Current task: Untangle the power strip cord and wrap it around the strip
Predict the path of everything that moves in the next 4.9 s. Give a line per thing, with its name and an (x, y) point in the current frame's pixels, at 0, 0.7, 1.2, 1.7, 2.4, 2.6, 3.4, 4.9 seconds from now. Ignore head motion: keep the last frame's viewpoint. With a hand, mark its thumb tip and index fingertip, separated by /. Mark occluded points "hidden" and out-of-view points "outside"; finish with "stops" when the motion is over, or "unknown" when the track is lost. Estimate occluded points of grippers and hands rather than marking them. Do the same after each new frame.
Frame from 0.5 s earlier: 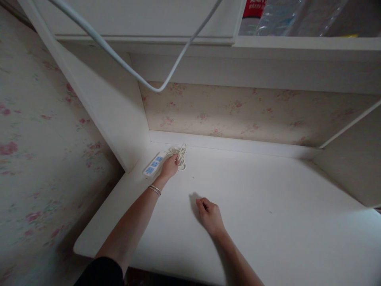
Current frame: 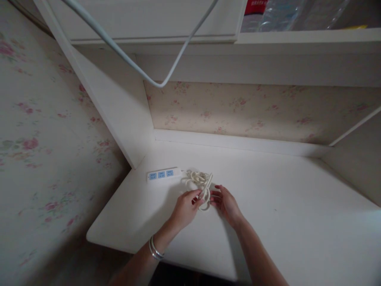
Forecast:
white power strip with blue sockets and cord: (163, 174) (161, 190) (161, 191) stops
left hand: (203, 200)/(205, 192) (203, 199)/(208, 199) (198, 182)/(201, 180) (200, 181)/(202, 178) (200, 180)/(201, 177) (201, 181)/(202, 178) (208, 184)/(204, 179) (209, 190)/(204, 181)
right hand: (218, 185)/(214, 187) (209, 184)/(207, 179) (213, 179)/(207, 177) (213, 180)/(209, 177) (212, 181)/(207, 178) (211, 182)/(207, 178) (208, 185)/(209, 177) (211, 188)/(209, 178)

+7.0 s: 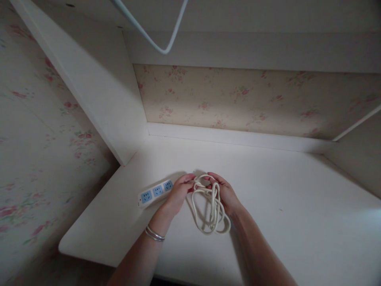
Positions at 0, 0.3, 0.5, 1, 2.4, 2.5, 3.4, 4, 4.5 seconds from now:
left hand: (196, 184)/(198, 177) (195, 180)/(195, 173) (196, 179)/(195, 173) (200, 185)/(192, 169) (213, 192)/(215, 185) (210, 189)/(213, 182) (211, 199)/(210, 186) (213, 196)/(205, 191) (207, 191)/(207, 189)
right hand: (210, 179)/(208, 174) (210, 178)/(209, 174) (211, 179)/(210, 176) (224, 173)/(222, 173) (218, 189)/(215, 183) (216, 190)/(213, 183) (213, 199)/(213, 194) (215, 199)/(214, 193) (209, 196)/(211, 192)

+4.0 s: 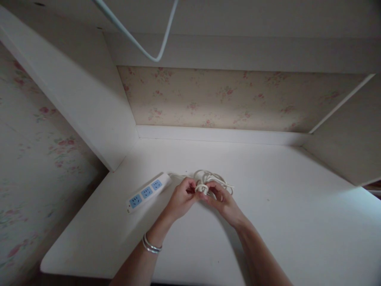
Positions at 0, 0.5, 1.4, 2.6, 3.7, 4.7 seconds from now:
left hand: (204, 193)/(197, 189) (198, 190)/(199, 188) (200, 188)/(200, 196) (188, 181)/(187, 187) (196, 185)/(195, 194) (198, 191)/(201, 191)
right hand: (205, 196)/(205, 190) (201, 193)/(203, 190) (201, 201)/(202, 202) (212, 214)/(212, 212) (222, 184)/(225, 182) (212, 191)/(210, 186)

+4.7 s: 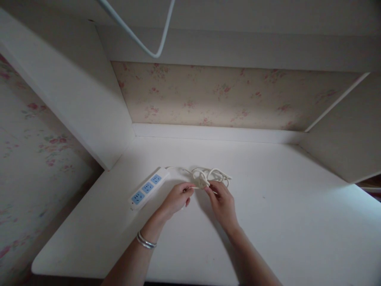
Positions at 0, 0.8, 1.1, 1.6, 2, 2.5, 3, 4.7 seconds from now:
left hand: (195, 189)/(198, 189) (192, 180)/(195, 189) (200, 186)/(197, 192) (199, 188)/(201, 195) (198, 190)/(199, 195) (203, 192)/(204, 196) (203, 193)/(202, 195) (210, 207)/(210, 217)
right hand: (208, 189)/(206, 184) (201, 193)/(194, 189) (200, 194)/(196, 187) (202, 192)/(199, 190) (206, 189)/(204, 186) (207, 187)/(207, 185) (205, 187)/(203, 193) (210, 202)/(206, 189)

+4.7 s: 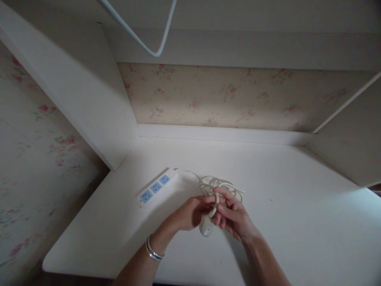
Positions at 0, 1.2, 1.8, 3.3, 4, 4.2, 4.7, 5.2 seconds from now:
left hand: (218, 211)/(218, 220) (191, 185)/(194, 178) (199, 190)/(203, 181) (193, 191)/(191, 172) (182, 172)/(185, 175) (183, 172)/(187, 178) (179, 171)/(184, 179) (180, 171)/(186, 180)
right hand: (218, 205)/(213, 192) (218, 197)/(218, 195) (229, 183)/(223, 187) (233, 177)/(224, 184) (229, 180)/(227, 176) stops

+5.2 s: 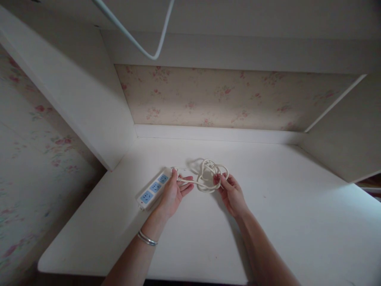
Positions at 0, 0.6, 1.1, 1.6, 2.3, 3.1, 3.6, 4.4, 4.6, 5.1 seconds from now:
left hand: (176, 170)/(182, 178) (185, 173)/(191, 183) (190, 176)/(200, 183) (207, 194)/(204, 191) (205, 195)/(203, 197) (199, 184)/(200, 184) (196, 188)/(200, 184) (192, 188)/(195, 190) (191, 190)/(195, 187) (195, 184)/(198, 186)
right hand: (223, 177)/(222, 176) (210, 185)/(209, 189) (210, 189)/(207, 182) (217, 180)/(215, 179) (247, 176)/(242, 172) (236, 181)/(234, 178) (231, 180)/(230, 178) (212, 173)/(208, 168) (213, 173)/(209, 171) (214, 181)/(209, 178)

